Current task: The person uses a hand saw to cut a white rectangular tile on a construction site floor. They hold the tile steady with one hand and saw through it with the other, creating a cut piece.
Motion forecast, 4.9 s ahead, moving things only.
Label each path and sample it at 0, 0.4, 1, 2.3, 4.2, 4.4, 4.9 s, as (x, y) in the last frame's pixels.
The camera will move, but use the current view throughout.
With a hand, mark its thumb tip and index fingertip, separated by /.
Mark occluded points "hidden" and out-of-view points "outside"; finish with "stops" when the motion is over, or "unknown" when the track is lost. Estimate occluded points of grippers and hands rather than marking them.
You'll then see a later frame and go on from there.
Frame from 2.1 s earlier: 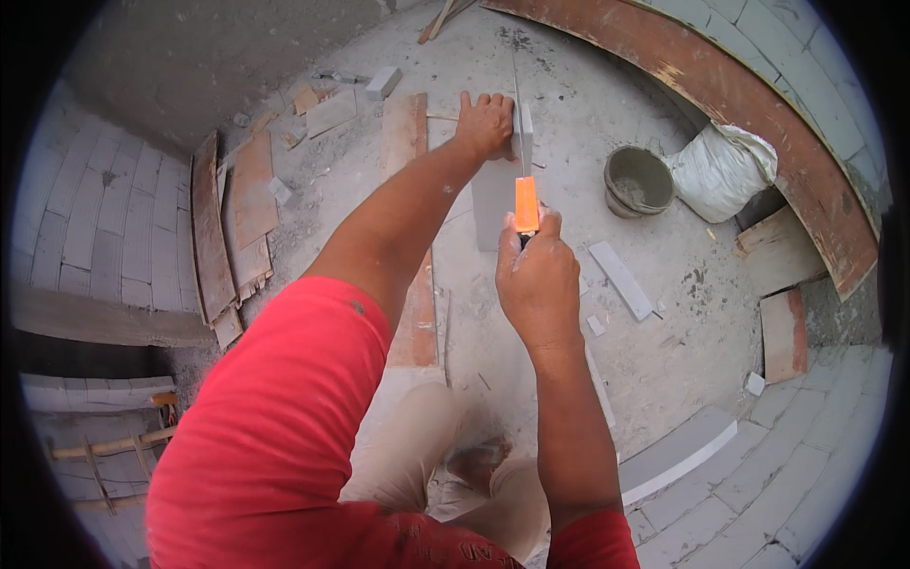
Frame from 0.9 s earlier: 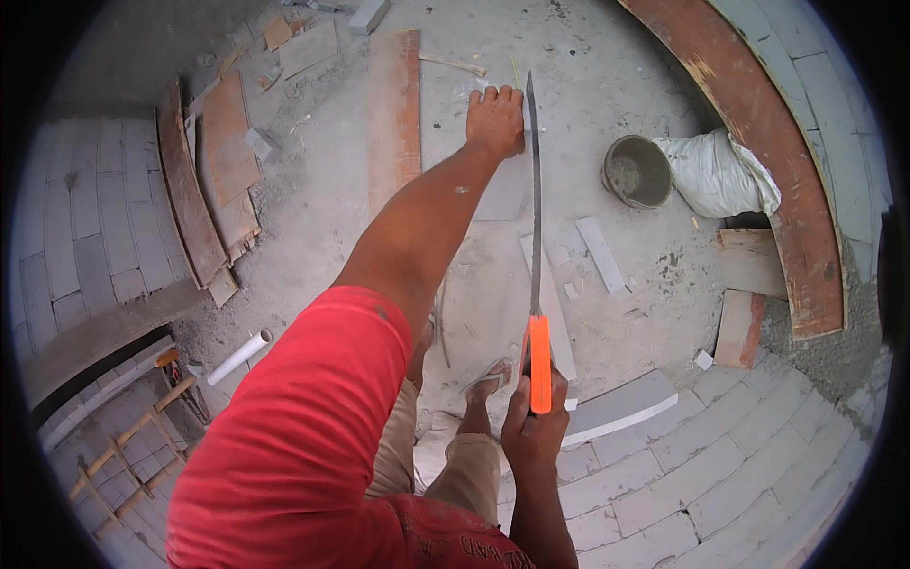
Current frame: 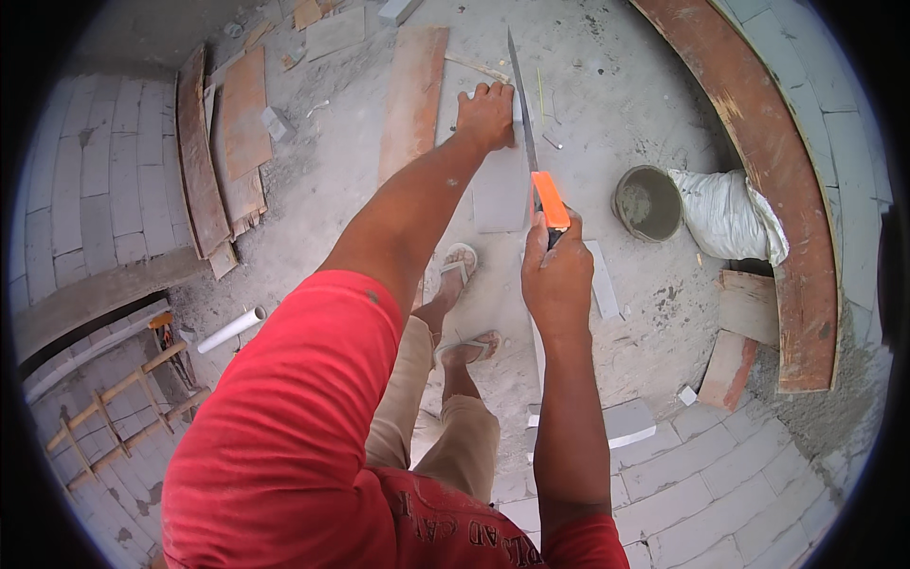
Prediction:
hand saw with orange handle: (533, 159) (530, 159) (520, 114) (533, 205) (507, 338) (504, 359) (513, 385)
large white rectangular tile block: (500, 174) (500, 161) (499, 156) (506, 153) (499, 222) (498, 232) (518, 226)
left hand: (511, 142)/(508, 94) (511, 134)/(508, 88) (509, 126)/(504, 85) (513, 119)/(510, 80) (502, 191)/(509, 153) (502, 199)/(509, 161) (513, 204)/(525, 171)
right hand: (536, 224)/(555, 214) (530, 239)/(550, 232) (523, 178)/(543, 173) (521, 307)/(552, 272) (501, 416)/(520, 392) (499, 429)/(513, 408) (510, 438)/(520, 424)

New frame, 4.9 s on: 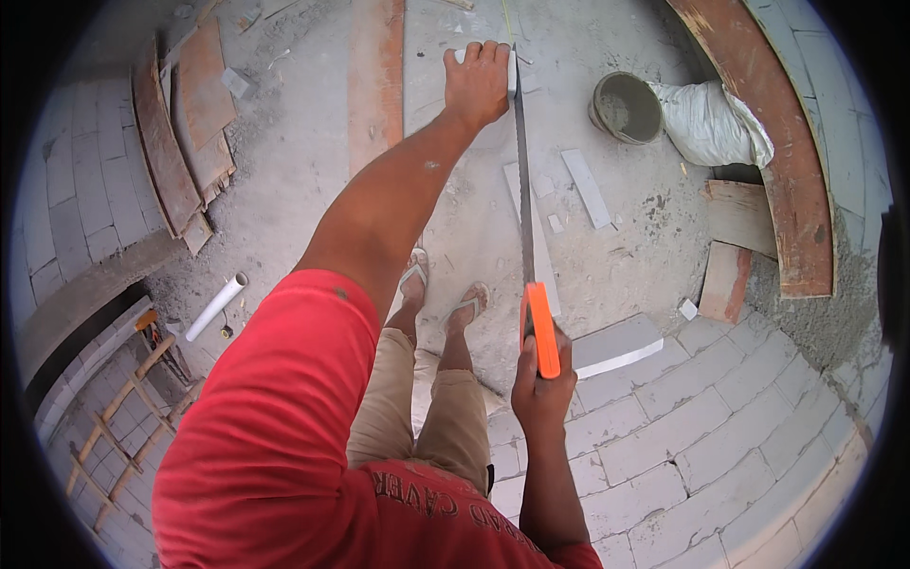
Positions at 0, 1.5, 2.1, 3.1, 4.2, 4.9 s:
hand saw with orange handle: (528, 256) (508, 145) (511, 235) (509, 183) (503, 132) (497, 190)
large white rectangular tile block: (503, 111) (482, 111) (495, 111) (494, 123) (491, 118) (477, 145)
left hand: (495, 91)/(504, 57) (513, 46)/(494, 35) (525, 47)/(508, 36) (525, 60)/(513, 44) (528, 53)/(511, 35) (496, 120)/(515, 67)
right hand: (535, 320)/(543, 304) (508, 221)/(526, 204) (504, 316)/(521, 292) (503, 257)/(519, 239) (499, 195)/(519, 179) (491, 245)/(506, 231)

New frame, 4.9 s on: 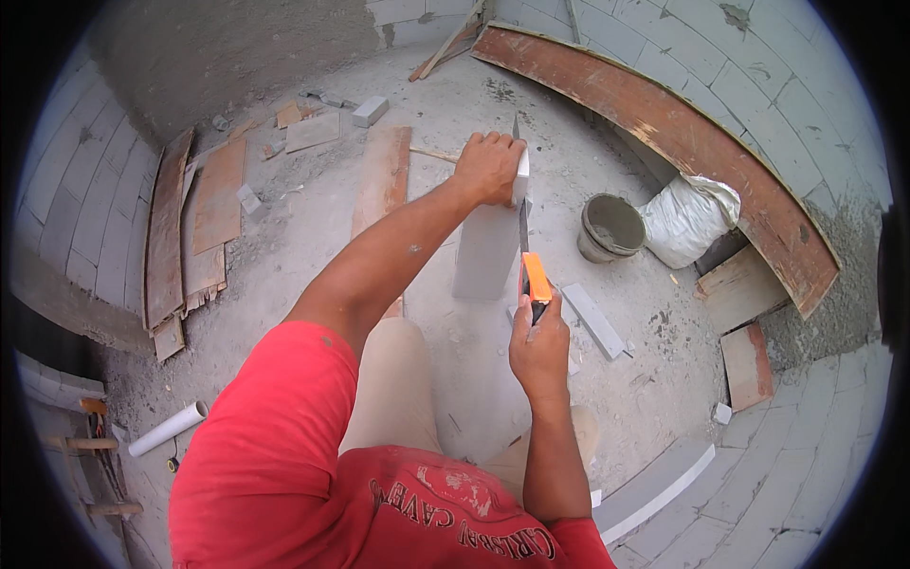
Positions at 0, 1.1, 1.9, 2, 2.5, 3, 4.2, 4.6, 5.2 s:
hand saw with orange handle: (525, 239) (502, 239) (511, 207) (508, 201) (513, 176) (511, 176) (495, 280) (506, 214) (510, 230)
large white rectangular tile block: (491, 230) (472, 205) (481, 191) (481, 192) (490, 184) (488, 186) (477, 187) (481, 193) (480, 215)
left hand: (508, 199)/(520, 142) (495, 189)/(504, 140) (498, 167)/(506, 124) (497, 155)/(507, 116) (498, 138)/(506, 110) (501, 135)/(508, 104) (493, 146)/(501, 105) (495, 154)/(501, 111) (511, 175)/(506, 128)
right hand: (526, 311)/(539, 296) (503, 306)/(523, 287) (512, 261)/(529, 248) (510, 251)/(526, 240) (509, 233)/(522, 229) (513, 224)/(527, 222) (489, 340)/(503, 330) (506, 254)/(520, 248) (513, 269)/(531, 254)

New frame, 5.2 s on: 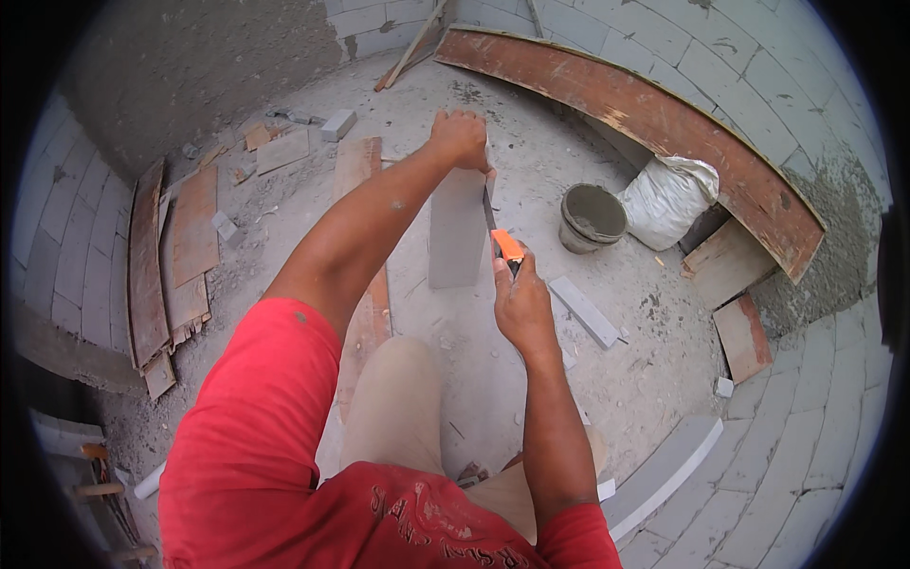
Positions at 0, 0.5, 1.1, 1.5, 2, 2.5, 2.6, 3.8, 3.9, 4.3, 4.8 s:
hand saw with orange handle: (492, 225) (491, 219) (481, 216) (486, 210) (486, 218) (490, 230) (485, 249) (484, 310) (488, 325) (488, 255) (495, 230)
left hand: (485, 170)/(476, 123) (480, 138)/(472, 123) (479, 140)/(474, 124) (478, 137)/(473, 122) (482, 135)/(477, 118) (486, 139)/(481, 122) (479, 135)/(474, 118) (470, 127)/(465, 113) (471, 128)/(466, 114) (468, 128)/(462, 112) (482, 143)/(476, 123)
right hand: (500, 263)/(516, 246) (502, 268)/(518, 262) (489, 273)/(502, 264) (488, 264)/(500, 254) (488, 263)/(501, 259) (490, 272)/(505, 273) (488, 304)/(501, 301) (484, 375)/(497, 359) (487, 399)/(498, 378) (499, 323)/(509, 308) (497, 271)/(503, 280)

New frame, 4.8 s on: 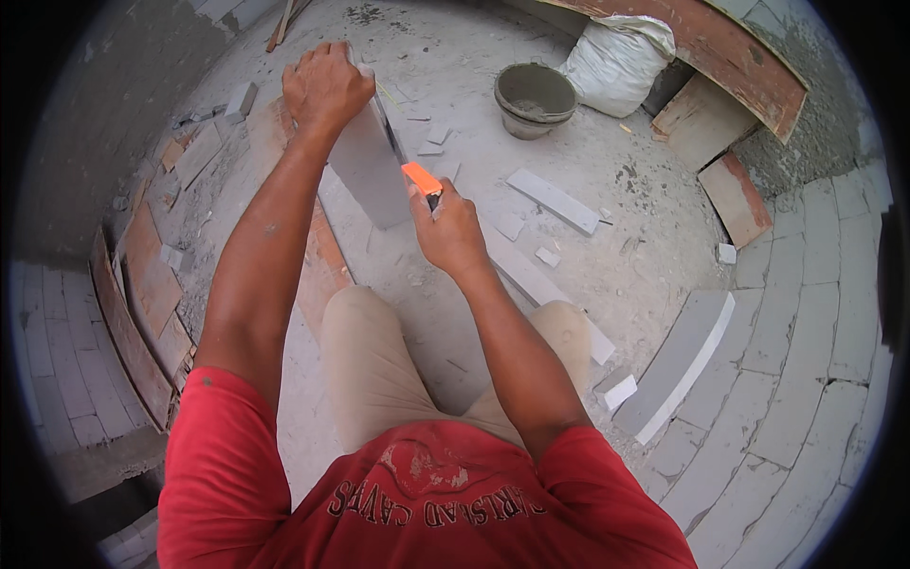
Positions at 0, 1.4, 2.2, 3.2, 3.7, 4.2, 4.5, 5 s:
hand saw with orange handle: (402, 156) (391, 173) (407, 214) (422, 257) (401, 190) (405, 182) (420, 249) (408, 222)
right hand: (419, 205)/(434, 209) (403, 216)/(422, 206) (433, 270)/(445, 260) (450, 322)/(461, 298) (414, 234)/(424, 214) (419, 226)/(435, 218) (443, 295)/(453, 280) (436, 267)/(449, 256)

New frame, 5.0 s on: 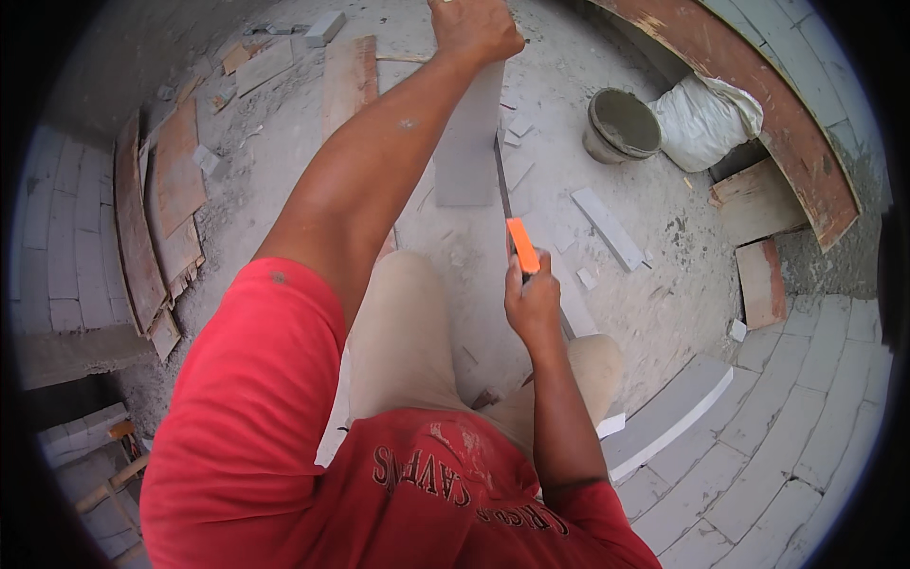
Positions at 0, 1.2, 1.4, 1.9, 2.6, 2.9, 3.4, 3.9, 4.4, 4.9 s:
hand saw with orange handle: (506, 208) (522, 181) (516, 249) (513, 261) (510, 252) (507, 216) (507, 192) (510, 218) (517, 186) (511, 194)
large white rectangular tile block: (468, 124) (490, 133) (478, 133) (479, 129) (470, 124) (472, 126) (476, 126) stops
left hand: (509, 23)/(502, 16) (534, 36)/(528, 28) (521, 40)/(516, 31) (505, 28)/(499, 5) (499, 25)/(486, 14) (503, 24)/(492, 17) (504, 22)/(497, 19) (514, 22)/(504, 18) (520, 23)/(511, 17) (511, 22)/(503, 19)
right hand: (520, 261)/(533, 255) (526, 223)/(539, 227) (524, 312)/(531, 309) (505, 331)/(513, 320) (515, 304)/(519, 302) (512, 264)/(521, 261) (507, 229)/(520, 221) (508, 270)/(520, 263) (515, 224)/(529, 222) (513, 225)/(523, 222)

